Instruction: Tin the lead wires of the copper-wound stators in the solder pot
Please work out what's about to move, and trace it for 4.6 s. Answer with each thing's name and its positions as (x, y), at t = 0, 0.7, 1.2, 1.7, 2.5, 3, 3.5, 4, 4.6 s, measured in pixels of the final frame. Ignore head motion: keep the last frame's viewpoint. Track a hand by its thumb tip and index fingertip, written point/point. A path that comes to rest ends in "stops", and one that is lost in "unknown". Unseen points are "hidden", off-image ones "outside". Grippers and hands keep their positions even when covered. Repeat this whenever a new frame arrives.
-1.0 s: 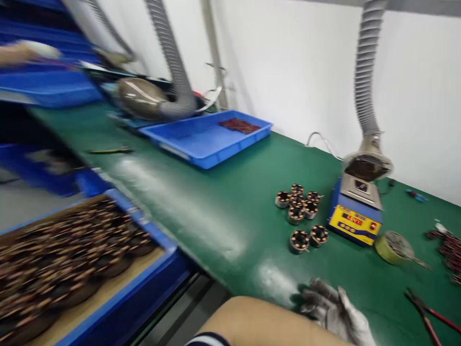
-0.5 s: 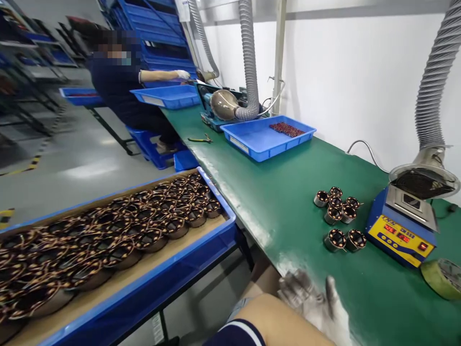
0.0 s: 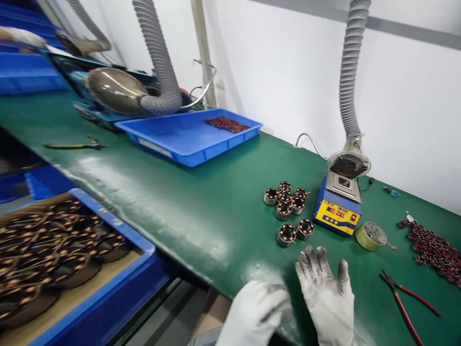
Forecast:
copper-wound stator: (286, 235) (287, 234) (291, 277) (295, 298) (300, 291) (305, 290) (301, 300) (290, 288) (290, 289)
left hand: (286, 304)/(293, 303) (284, 248)/(287, 233) (292, 292)/(297, 281) (299, 316)/(297, 304) (299, 253)/(299, 252) (297, 293)/(295, 254) (293, 253)/(292, 248) (299, 269)/(298, 260) (295, 264)/(291, 263)
right hand: (344, 260)/(322, 250) (324, 284)/(320, 270) (302, 269)/(301, 265) (336, 273)/(335, 266) (309, 285)/(292, 278) (316, 277)/(295, 274) (309, 288)/(288, 288) (273, 299)/(288, 283) (272, 294)/(287, 277)

